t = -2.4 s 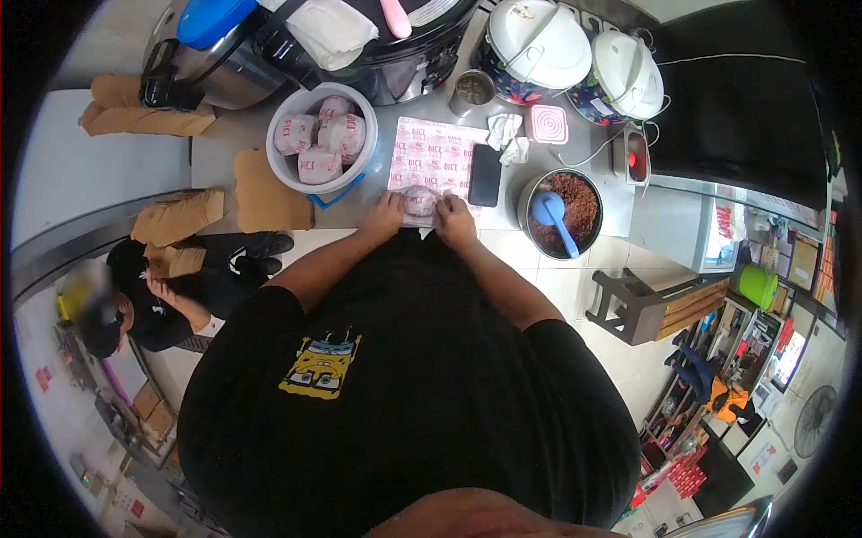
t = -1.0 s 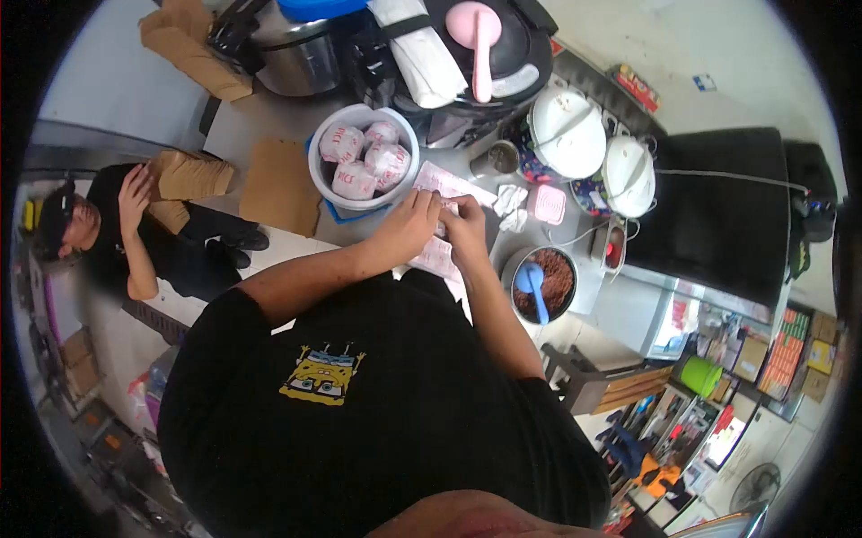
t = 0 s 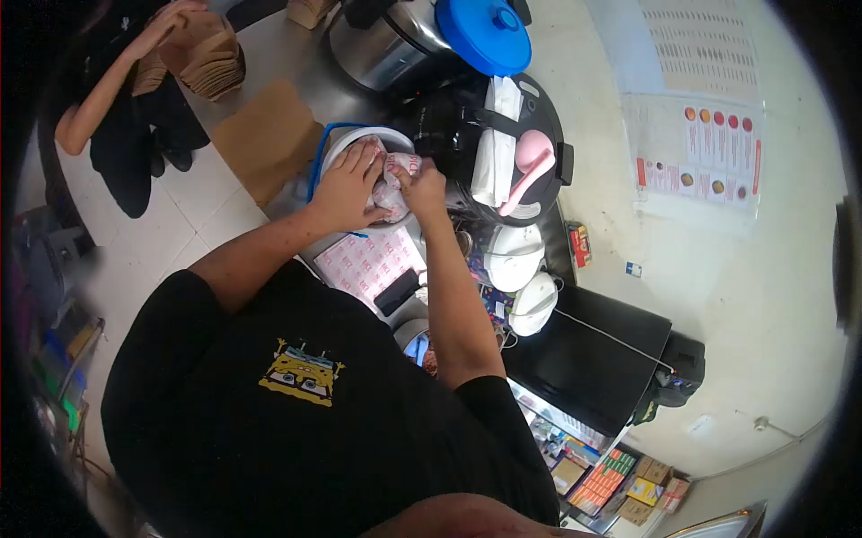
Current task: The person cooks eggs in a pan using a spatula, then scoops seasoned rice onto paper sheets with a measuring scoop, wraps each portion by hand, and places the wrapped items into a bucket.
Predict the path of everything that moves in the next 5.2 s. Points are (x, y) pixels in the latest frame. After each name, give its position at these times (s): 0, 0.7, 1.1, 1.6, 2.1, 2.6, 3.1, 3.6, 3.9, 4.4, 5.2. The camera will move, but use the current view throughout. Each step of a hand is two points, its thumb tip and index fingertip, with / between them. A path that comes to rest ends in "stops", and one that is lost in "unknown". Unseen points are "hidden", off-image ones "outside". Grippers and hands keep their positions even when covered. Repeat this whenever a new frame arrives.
blue measuring scoop: (418, 348) (418, 348) (418, 348) (418, 348) (421, 345) (450, 362) (445, 344) (436, 362) (443, 358) (432, 345) (439, 345)
paper-wrapped rice portion: (401, 168) (403, 168) (405, 170) (420, 185) (405, 215) stops
left hand: (384, 211)/(379, 154) (383, 214)/(380, 156) (378, 196)/(392, 156) (403, 221)/(426, 201) (436, 281)/(433, 268) (437, 330)/(445, 326) (433, 334)/(436, 331) (434, 340)/(450, 328) (436, 334)/(448, 330) (430, 332)/(443, 329) (426, 336)/(444, 328)
right hand: (390, 164)/(414, 168) (395, 182)/(409, 160) (386, 183)/(407, 161) (446, 309)/(447, 309) (422, 368)/(423, 363) (441, 374)/(452, 381) (437, 357)/(450, 363) (435, 377)/(436, 376) (439, 368)/(440, 371) (433, 361)/(442, 349) (435, 362)/(443, 362)

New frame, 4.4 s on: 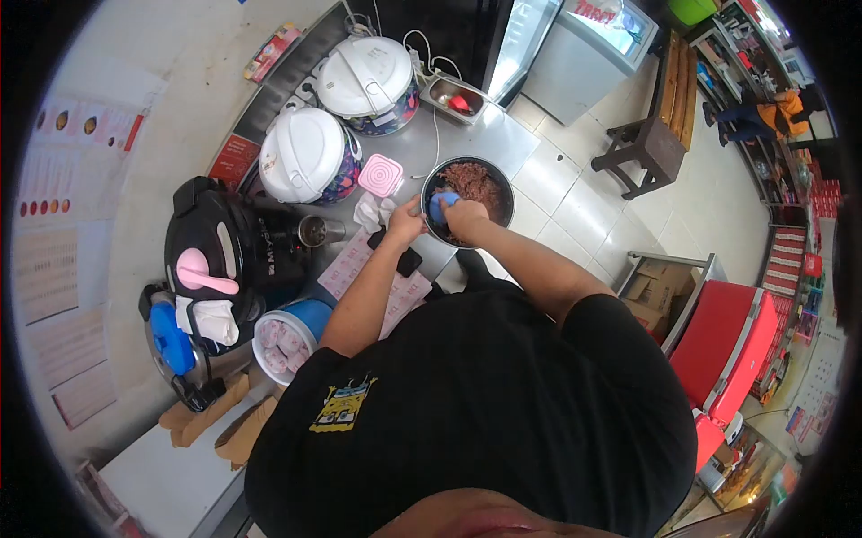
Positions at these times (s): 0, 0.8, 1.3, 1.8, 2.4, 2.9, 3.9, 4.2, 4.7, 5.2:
blue measuring scoop: (443, 206) (442, 198) (471, 185) (452, 207) (456, 206) (464, 229) (479, 217) (467, 219) (455, 231) (455, 215)
left hand: (423, 216)/(423, 193) (426, 225)/(418, 196) (428, 228)/(417, 203) (427, 226)/(412, 199) (434, 235)/(420, 228) (448, 248)/(451, 250) (440, 265)/(439, 266) (446, 251)/(443, 254) stops
right hand: (453, 218)/(442, 200) (454, 215)/(461, 192) (479, 203)/(491, 189) (470, 214)/(472, 204) (482, 211)/(481, 197) (488, 233)/(489, 231) (502, 218)/(500, 207) (492, 218)/(495, 217) (481, 226)/(483, 226) (487, 226)/(479, 206)

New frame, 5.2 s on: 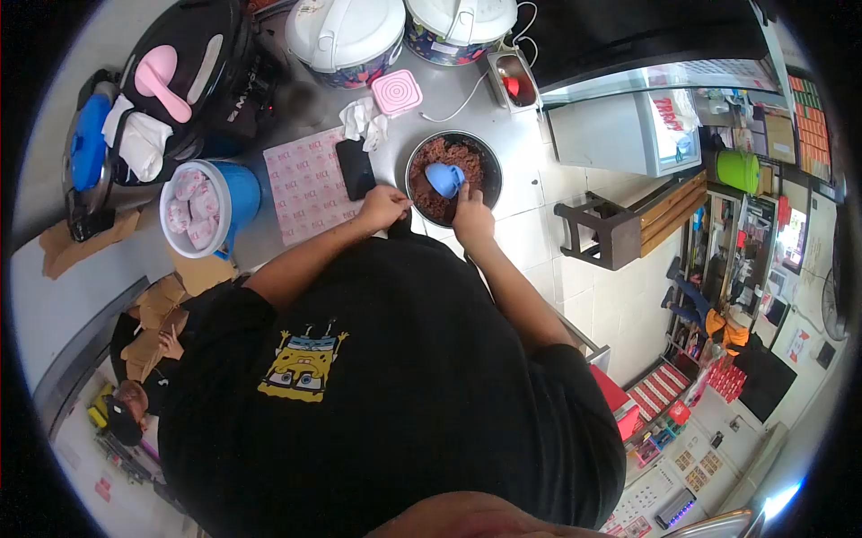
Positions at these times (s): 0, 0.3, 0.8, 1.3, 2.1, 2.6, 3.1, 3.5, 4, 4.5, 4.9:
blue measuring scoop: (446, 179) (444, 188) (434, 191) (455, 180) (447, 187) (450, 186) (431, 193) (444, 175) (439, 188) (429, 189) (437, 181)
right hand: (464, 207)/(469, 185) (465, 200)/(465, 201) (459, 198)/(458, 197) (475, 198)/(477, 193) (467, 199)/(463, 192) (469, 201)/(469, 197) (451, 207)/(450, 203) (463, 202)/(469, 180) (457, 203)/(458, 201) (446, 206)/(449, 205) (464, 203)/(458, 205)

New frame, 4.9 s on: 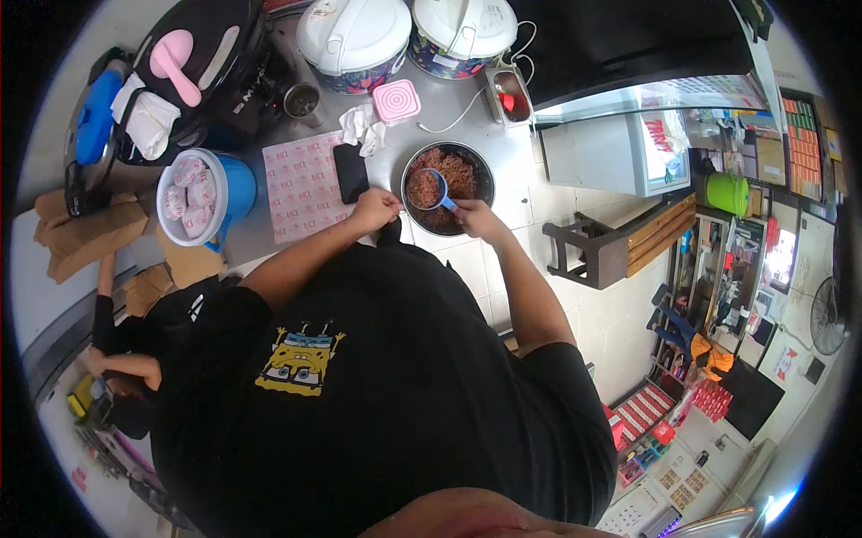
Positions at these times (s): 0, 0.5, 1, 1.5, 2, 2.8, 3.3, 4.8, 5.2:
blue measuring scoop: (430, 190) (415, 182) (312, 188) (311, 182) (432, 206) stops
pink printed wrapping sheet: (306, 186) (306, 186) (306, 186) (305, 185) (308, 187) (298, 196) (299, 208) (290, 208) (290, 223)
round mound of seasoned rice: (424, 188) (405, 180) (366, 182) (333, 184) (305, 186) (305, 197) (303, 208) hidden hidden
left hand: (401, 206)/(397, 209) (322, 206)/(312, 214) (296, 226)/(282, 231) (297, 227)/(292, 230) (296, 218)/(297, 217) (306, 262)/(295, 228) (274, 251)/(283, 242) (306, 252)/(297, 221) (273, 229)/(270, 207)
right hand: (455, 211)/(449, 213) (438, 204)/(429, 194) (331, 218)/(313, 195) (330, 214)/(316, 189) (414, 224)/(431, 200) (315, 233)/(309, 233) (339, 225)/(329, 223) (295, 191)/(293, 187) (302, 220)/(302, 219)

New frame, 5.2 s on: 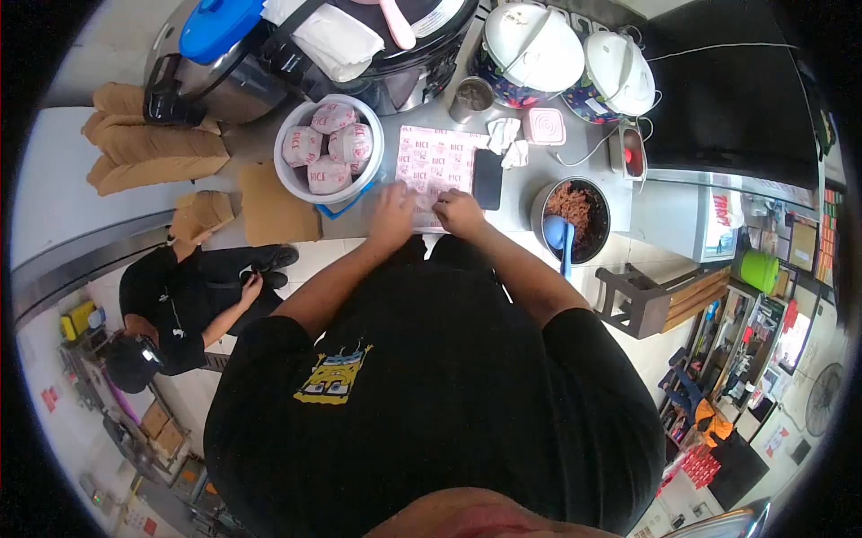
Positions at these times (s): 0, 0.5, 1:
left hand: (409, 212)/(412, 188) (374, 215)/(378, 205) (402, 238)/(409, 220)

